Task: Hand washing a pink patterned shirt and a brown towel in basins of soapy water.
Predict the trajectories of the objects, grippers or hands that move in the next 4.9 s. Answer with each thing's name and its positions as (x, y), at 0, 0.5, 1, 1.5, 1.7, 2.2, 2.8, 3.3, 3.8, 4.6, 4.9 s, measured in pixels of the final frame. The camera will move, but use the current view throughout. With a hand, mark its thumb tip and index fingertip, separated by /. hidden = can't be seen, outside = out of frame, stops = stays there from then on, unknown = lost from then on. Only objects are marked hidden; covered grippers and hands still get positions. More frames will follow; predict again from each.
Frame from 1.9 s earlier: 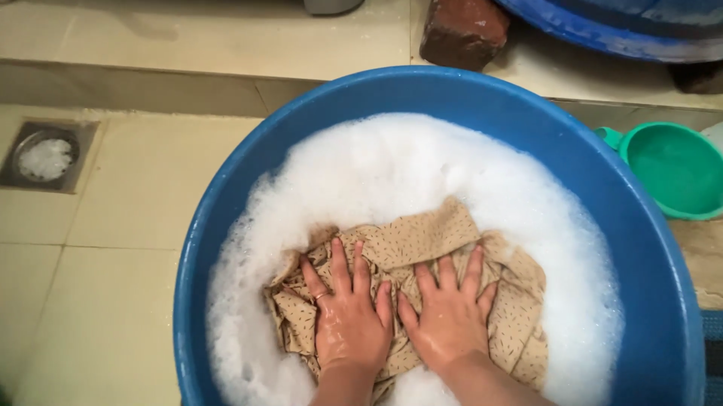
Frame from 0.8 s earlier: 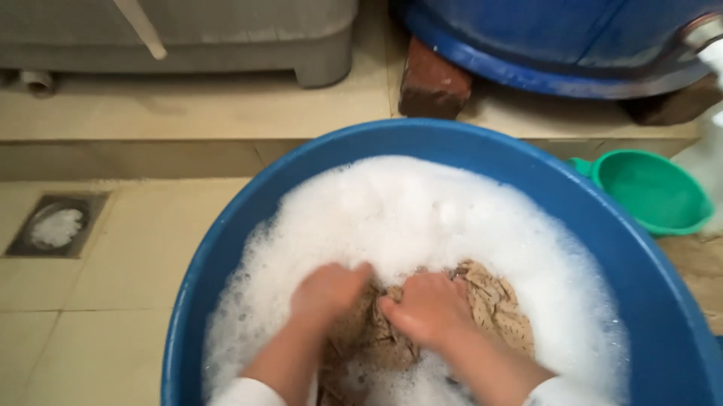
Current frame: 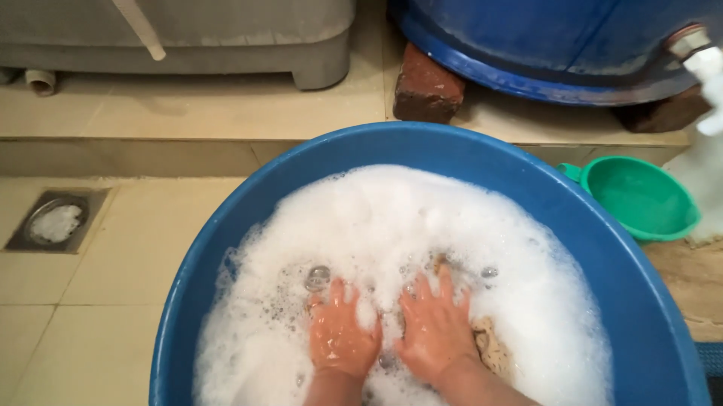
brown speckled cloth: (441, 333) (403, 323) (387, 321) (385, 320) (393, 310) (381, 328) (383, 294) (394, 300) (388, 285) (386, 291) (398, 293)
left hand: (377, 322)/(353, 287) (373, 332)/(357, 318) (314, 263)/(305, 266) (380, 306)/(356, 268) (371, 296)/(351, 277) (359, 281)/(353, 274) (313, 255)/(345, 257) (383, 236)/(376, 250) (363, 292)/(345, 278) (318, 270)/(325, 278) (328, 243)/(372, 252)
right hand: (393, 342)/(407, 289) (404, 296)/(406, 296) (429, 257)/(430, 265) (392, 325)/(392, 270) (384, 336)/(386, 263) (377, 302)/(397, 292) (421, 231)/(407, 248) (390, 226)/(398, 240) (376, 299)/(401, 251) (434, 248)/(450, 247) (459, 219)/(410, 241)

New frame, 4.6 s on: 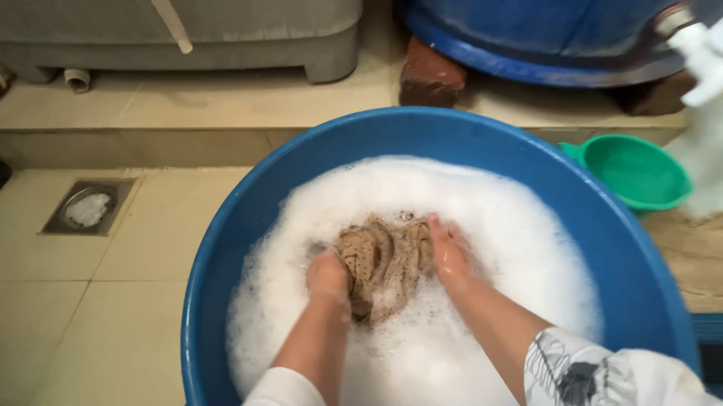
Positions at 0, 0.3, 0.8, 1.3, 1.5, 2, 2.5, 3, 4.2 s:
brown speckled cloth: (386, 262) (397, 255) (385, 263) (367, 279) (368, 282) (379, 269) (408, 228) (395, 278) (398, 272)
left hand: (322, 242)/(329, 252) (333, 207)/(374, 218) (363, 234)/(346, 231) (347, 255)/(327, 248) (344, 241)/(324, 239) (330, 233)/(344, 255) (349, 174)/(376, 188) (367, 236)/(346, 225) (342, 242)/(370, 261)
right hand: (432, 218)/(448, 221) (453, 185)/(409, 210) (396, 248)/(403, 231) (377, 254)/(381, 245) (366, 253)/(388, 262) (445, 233)/(442, 237) (452, 152)/(407, 170) (389, 232)/(411, 214) (450, 225)/(445, 238)

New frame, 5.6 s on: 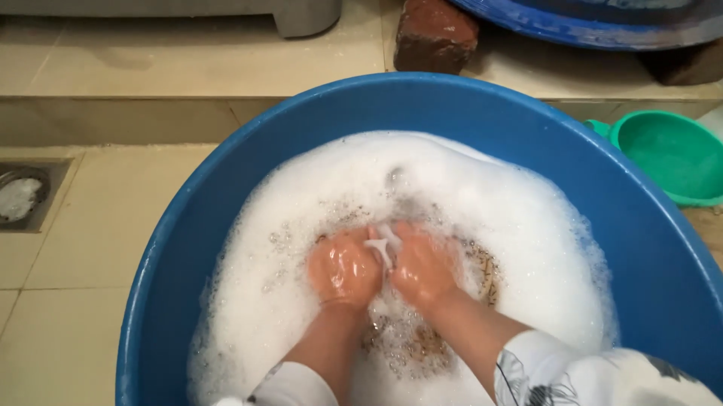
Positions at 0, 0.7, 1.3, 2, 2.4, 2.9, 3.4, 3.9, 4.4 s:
brown speckled cloth: (401, 293) (392, 276) (417, 251) (399, 315) (389, 293) (395, 269) (407, 291) (390, 291) (370, 305)
left hand: (370, 241)/(365, 239) (317, 233)/(327, 244) (399, 160)/(406, 183) (358, 245)/(350, 246) (352, 221)/(349, 238) (323, 258)/(354, 253) (371, 192)/(371, 192) (386, 251)/(365, 229) (364, 246)/(353, 250)
right hand: (368, 238)/(373, 244) (430, 220)/(435, 220) (446, 163)/(422, 163) (379, 251)/(398, 222) (381, 228)/(400, 211) (433, 225)/(411, 244) (415, 193)/(421, 187) (393, 270)/(393, 219) (380, 274)/(373, 240)

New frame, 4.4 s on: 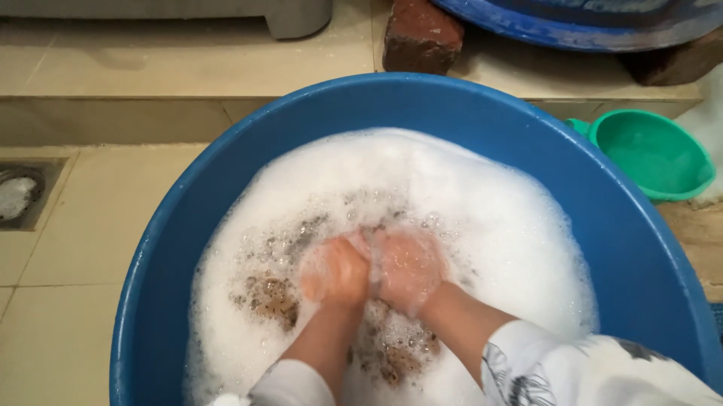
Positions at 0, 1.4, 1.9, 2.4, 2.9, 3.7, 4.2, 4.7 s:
brown speckled cloth: (361, 304) (391, 302) (379, 305) (368, 290) (378, 272) (390, 288) (390, 295) (373, 269)
left hand: (356, 245)/(345, 249) (357, 220)/(359, 234) (362, 238)/(329, 237) (343, 221)/(330, 231) (318, 239)/(354, 244) (370, 226)/(343, 212) (371, 226)/(356, 239) (287, 205)/(275, 224)
right hand: (370, 273)/(364, 239) (383, 224)/(393, 224) (388, 267)/(391, 223) (376, 233)/(406, 238) (427, 204)/(430, 214) (385, 236)/(400, 210) (397, 229)/(388, 214) (441, 186)/(429, 205)

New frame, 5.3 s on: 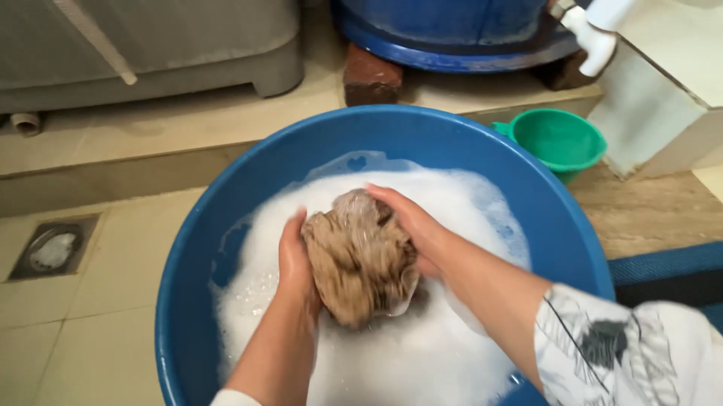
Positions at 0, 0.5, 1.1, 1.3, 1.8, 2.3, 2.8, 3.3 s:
brown speckled cloth: (359, 257) (369, 293) (379, 306) (376, 293) (365, 277) (365, 238) (369, 273) (371, 304)
left hand: (303, 212)/(337, 216) (347, 237)/(330, 236) (347, 252)/(348, 258) (345, 236)/(341, 254) (307, 260)/(330, 261) (309, 188)/(333, 191) (344, 241)/(332, 234) (340, 250)/(340, 257)
right hand: (369, 188)/(349, 207) (367, 247)/(373, 225) (380, 264)/(377, 244) (363, 237)/(378, 234) (410, 216)/(415, 225) (369, 169)/(351, 183) (358, 243)/(375, 218) (382, 244)/(369, 223)

